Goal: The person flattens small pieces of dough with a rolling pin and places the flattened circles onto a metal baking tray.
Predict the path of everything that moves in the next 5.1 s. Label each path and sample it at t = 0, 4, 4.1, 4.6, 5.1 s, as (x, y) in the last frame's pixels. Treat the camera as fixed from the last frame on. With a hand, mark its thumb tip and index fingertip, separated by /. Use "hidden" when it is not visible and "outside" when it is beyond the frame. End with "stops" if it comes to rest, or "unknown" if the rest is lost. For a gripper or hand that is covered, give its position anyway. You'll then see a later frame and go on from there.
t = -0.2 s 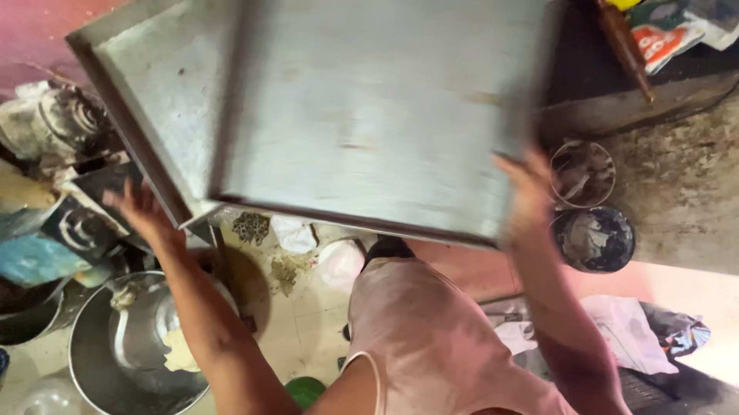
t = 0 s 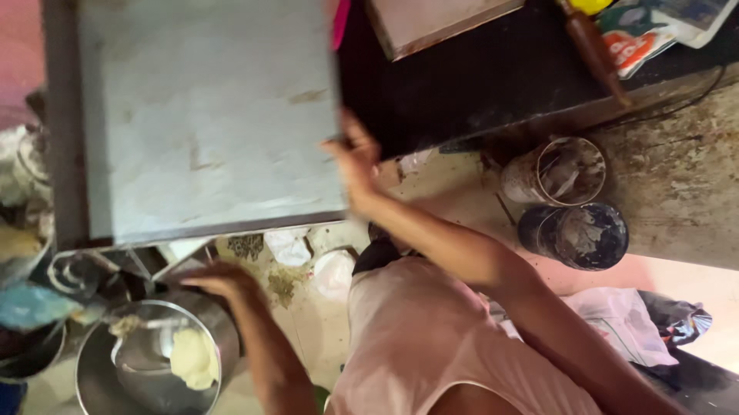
metal baking tray: (202, 98) (285, 172) stops
wooden rolling pin: (591, 46) (591, 46) (591, 46) (591, 46) (592, 61)
left hand: (175, 281)/(186, 269) (408, 125)/(410, 97) (423, 116)/(418, 90) (439, 91)/(429, 73) (576, 113)/(547, 72)
right hand: (322, 143)/(333, 109) (418, 27)/(426, 2) (423, 41)/(429, 11) (554, 46)/(565, 24) (586, 64)/(591, 34)

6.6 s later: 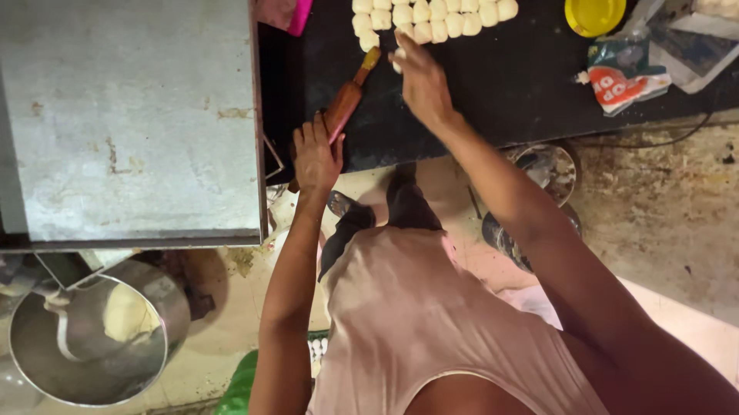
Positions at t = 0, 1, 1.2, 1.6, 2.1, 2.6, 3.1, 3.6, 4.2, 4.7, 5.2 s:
wooden rolling pin: (338, 113) (362, 113) (354, 130) (308, 135) (319, 137) (348, 141) (333, 110) (326, 108) (358, 109) (387, 124) (319, 120)
small dough piece: (398, 61) (395, 101) (395, 101) (367, 149) (189, 250) (247, 210) stops
small dough piece: (369, 40) (369, 40) (369, 40) (369, 40) (369, 40) (384, 64) (400, 89) (386, 90) (394, 98) (394, 98) (387, 106)
left hand: (343, 137)/(319, 113) (379, 128)/(348, 104) (352, 145)/(333, 126) (318, 147)/(291, 144) (317, 143)/(304, 126) (354, 153)/(331, 136) (341, 123)/(309, 121) (339, 124)/(308, 122) (363, 130)/(338, 119) (389, 136)/(361, 116) (331, 135)/(303, 135)
right hand: (404, 80)/(389, 64) (398, 68)/(396, 64) (404, 73)/(402, 55) (357, 142)/(355, 136) (170, 231)/(179, 233) (347, 73)/(342, 60) (405, 90)/(390, 68) (395, 136)/(385, 80) (391, 71)/(383, 58) (406, 65)/(399, 52) (386, 109)/(377, 94)

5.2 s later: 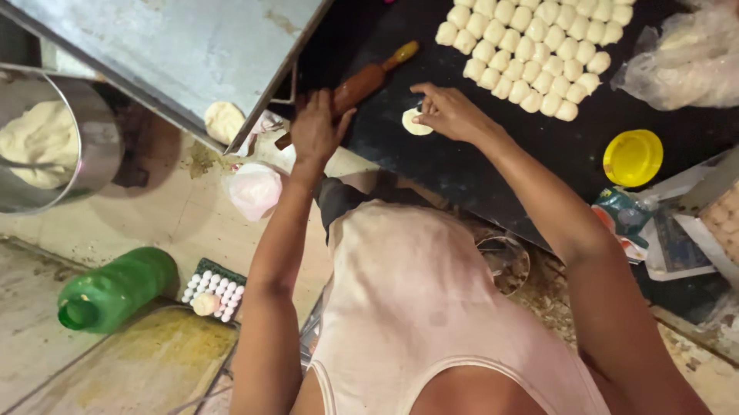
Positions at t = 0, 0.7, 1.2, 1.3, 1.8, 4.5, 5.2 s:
wooden rolling pin: (352, 91) (385, 99) (389, 109) (367, 107) (359, 97) (344, 171) (344, 171)
small dough piece: (417, 121) (160, 90) (202, 114) stops
small dough piece: hidden hidden hidden hidden (440, 110) hidden (422, 187)
left hand: (354, 111)/(328, 94) (342, 119)/(339, 93) (353, 124)/(342, 100) (352, 121)/(339, 98) (369, 115)/(344, 96) unknown
right hand: (415, 122)/(417, 104) (166, 76)/(165, 79) (243, 59)/(244, 49) (350, 29)/(354, 45) (465, 120)/(461, 105) unknown

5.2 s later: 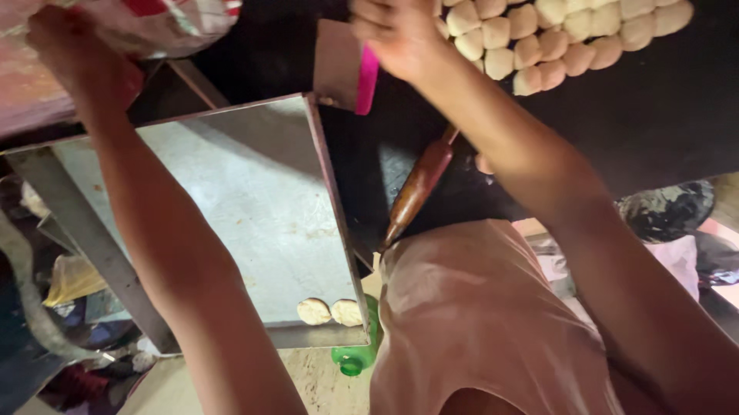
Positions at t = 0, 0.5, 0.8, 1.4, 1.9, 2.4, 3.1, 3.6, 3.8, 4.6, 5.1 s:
wooden rolling pin: (420, 184) (420, 184) (420, 184) (439, 127) (437, 110) (485, 95) (429, 114) (478, 88) (494, 82) (522, 80) (417, 119)
small dough piece: (484, 164) (484, 164) (484, 164) (484, 164) (544, 125) (568, 147) (540, 144) (320, 329) (313, 328) (338, 292) (310, 296)
left hand: (80, 19)/(73, 15) (136, 67)/(129, 59) (406, 298)/(399, 281) (483, 191)/(450, 185) (497, 175)/(461, 175) (549, 162)/(496, 144) (469, 193)/(435, 198) (468, 199)/(446, 184) (468, 187)/(455, 172) (493, 186)/(488, 170) (438, 194)/(407, 192)
right hand: outside/(417, 6) (407, 31)/outside unknown

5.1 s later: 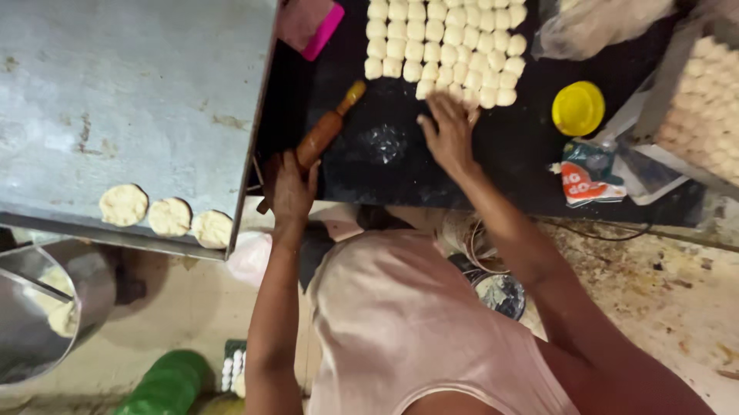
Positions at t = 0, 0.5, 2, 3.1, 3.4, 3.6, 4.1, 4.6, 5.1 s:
wooden rolling pin: (315, 142) (314, 148) (370, 166) (308, 160) (319, 168) (318, 164) (340, 171) (338, 161) (322, 160)
small dough piece: hidden (395, 143) (389, 159) (328, 185) (66, 210) (97, 205) stops
small dough piece: hidden hidden hidden hidden hidden hidden hidden (463, 104) (404, 150)
left hand: (316, 166)/(291, 153) (322, 166)/(292, 160) (371, 173)/(345, 151) (316, 179)/(295, 168) (317, 185)/(292, 165) (309, 190)/(294, 169) (329, 188)/(318, 175) (341, 180)/(318, 171) (331, 171)/(304, 169)
right hand: (418, 110)/(425, 99) (400, 152)/(394, 125) (402, 107)/(396, 103) (316, 184)/(313, 181) (67, 224)/(78, 219) (22, 189)/(19, 187) (227, 79)/(238, 104) (453, 105)/(472, 75) (409, 155)/(404, 126)

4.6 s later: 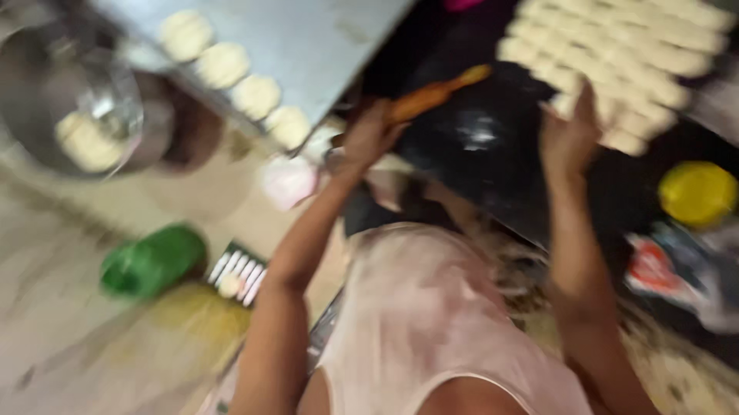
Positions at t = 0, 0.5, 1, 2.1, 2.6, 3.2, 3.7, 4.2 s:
wooden rolling pin: (413, 105) (397, 99) (407, 95) (443, 96) (401, 93) (396, 108) (437, 137) (421, 110)
small dough piece: (560, 106) (481, 123) (470, 119) (465, 120) (457, 122) (175, 3) (152, 8) (152, 8)
left hand: (408, 124)/(390, 106) (400, 114)/(377, 100) (406, 115)/(385, 93) (453, 106)/(427, 78) (402, 110)/(377, 96) (396, 124)/(381, 98) (411, 148)/(413, 122) (408, 134)/(392, 115)
right hand: (550, 102)/(586, 80) (483, 131)/(493, 99) (459, 147)/(475, 104) (506, 88)/(502, 85) (461, 119)/(466, 110) (203, 8)/(200, 7) outside (519, 78)/(528, 95)

